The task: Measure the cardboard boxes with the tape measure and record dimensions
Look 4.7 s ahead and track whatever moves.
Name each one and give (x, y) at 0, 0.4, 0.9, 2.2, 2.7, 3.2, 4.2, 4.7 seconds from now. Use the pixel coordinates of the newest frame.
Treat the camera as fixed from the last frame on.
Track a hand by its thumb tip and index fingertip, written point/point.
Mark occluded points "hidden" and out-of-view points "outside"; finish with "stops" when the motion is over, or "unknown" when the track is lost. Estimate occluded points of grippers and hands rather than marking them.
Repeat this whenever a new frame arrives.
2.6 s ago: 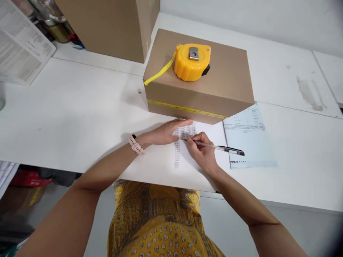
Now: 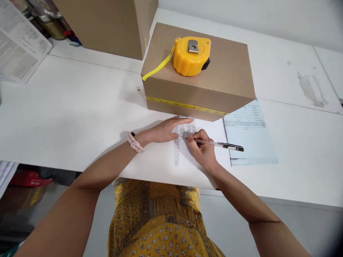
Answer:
black and clear pen: (214, 143) (215, 143) (218, 137) (215, 136) (216, 136) (216, 136) (221, 137) (234, 142)
right hand: (188, 137)/(194, 143) (189, 137)/(195, 142) (192, 133)/(195, 134) (188, 135)/(195, 140) (188, 135)/(195, 140) (188, 134)/(195, 139) (192, 133)/(198, 139) (230, 133)/(224, 130)

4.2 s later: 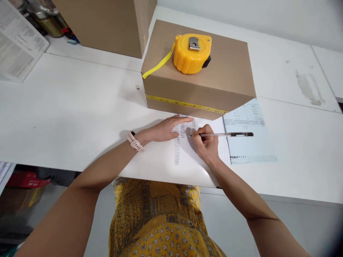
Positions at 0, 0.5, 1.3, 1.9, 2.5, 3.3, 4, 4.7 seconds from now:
yellow tape measure: (192, 54) (192, 54) (193, 47) (231, 90) (115, 36) (121, 33) (185, 104) (190, 106)
black and clear pen: (221, 135) (235, 141) (212, 138) stops
left hand: (176, 132)/(194, 121) (176, 133)/(193, 121) (206, 67)/(198, 27) (305, 67)/(236, 51) unknown
right hand: (193, 132)/(199, 138) (230, 132)/(224, 128) (240, 127)/(232, 119) (303, 75)/(257, 109) (252, 66)/(247, 78) (246, 63)/(248, 71) (212, 20)/(211, 30) (210, 17)/(211, 27)

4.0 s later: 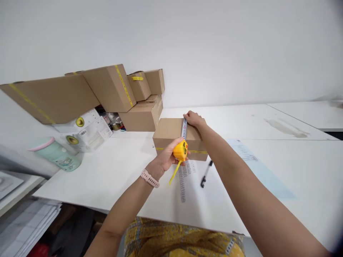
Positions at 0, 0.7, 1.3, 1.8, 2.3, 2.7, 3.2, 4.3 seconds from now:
yellow tape measure: (181, 150) (182, 151) (153, 151) (148, 142) (148, 137) (148, 135) (168, 148) (145, 134)
left hand: (184, 137)/(187, 145) (190, 136)/(193, 145) (154, 145)/(154, 144) (148, 135)/(149, 137) (144, 129)/(149, 131) (146, 128)/(151, 127) (171, 146)/(168, 138) (150, 126)/(149, 128)
right hand: (185, 114)/(187, 117) (183, 114)/(186, 116) (215, 134)/(211, 137) (206, 136)/(206, 128) (203, 135)/(207, 126) (201, 116)/(200, 122) (197, 135)/(194, 135) (202, 124)/(204, 125)

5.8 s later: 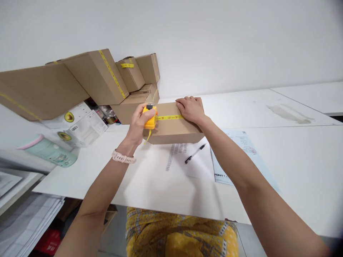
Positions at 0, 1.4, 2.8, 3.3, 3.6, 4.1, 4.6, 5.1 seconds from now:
small cardboard box with yellow tape stripe: (173, 121) (171, 122) (172, 123) (171, 146) (174, 150) (174, 150) (175, 145) (163, 136)
yellow tape measure: (150, 117) (174, 155) (157, 160) (155, 205) (172, 227) (165, 217) (157, 146) (147, 133)
left hand: (155, 110)/(154, 109) (179, 141)/(178, 143) (155, 154)/(156, 146) (155, 208)/(160, 184) (178, 248)/(181, 203) (170, 233)/(154, 182) (169, 162)/(167, 142) (159, 145)/(155, 130)
right hand: (179, 102)/(176, 102) (179, 105)/(171, 102) (181, 108)/(177, 103) (193, 161)/(187, 148) (216, 162)/(209, 157) (219, 187)/(209, 178) unknown

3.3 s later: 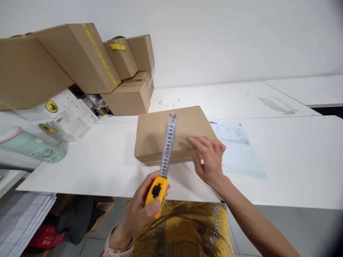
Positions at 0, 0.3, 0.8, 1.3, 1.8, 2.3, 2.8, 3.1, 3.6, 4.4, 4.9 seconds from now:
small cardboard box with yellow tape stripe: (173, 136) (175, 140) (175, 140) (176, 136) (162, 127) (177, 115) (199, 123) (206, 123) (189, 123) stops
yellow tape measure: (157, 195) (176, 213) (170, 205) (156, 137) (144, 124) (164, 109) (185, 118) (201, 116) (185, 119) stops
black and clear pen: (197, 142) (197, 142) (197, 142) (197, 142) (197, 142) (198, 151) (216, 172) (215, 174) (211, 173) (237, 163) (209, 152)
open booklet with white and light blue pages: (221, 143) (221, 143) (221, 143) (211, 145) (207, 146) (217, 157) (234, 174) (234, 176) (234, 175) (228, 175) (220, 168)
left hand: (159, 197)/(161, 174) (182, 231)/(182, 191) (175, 218)/(157, 172) (170, 152)/(167, 133) (158, 136)/(154, 121) (170, 121)/(172, 106) (194, 133)/(194, 117) (210, 133)/(209, 116) (191, 164)/(196, 148) (195, 206)/(185, 172) (197, 204)/(183, 174)
right hand: (195, 151)/(190, 137) (220, 151)/(213, 146) (220, 174)/(212, 166) unknown

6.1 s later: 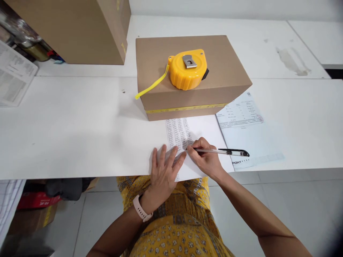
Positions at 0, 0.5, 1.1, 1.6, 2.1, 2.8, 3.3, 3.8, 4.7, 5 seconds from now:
black and clear pen: (218, 151) (219, 150) (219, 150) (220, 150) (221, 149) (220, 143) (219, 143) (219, 143) (220, 143) (222, 142)

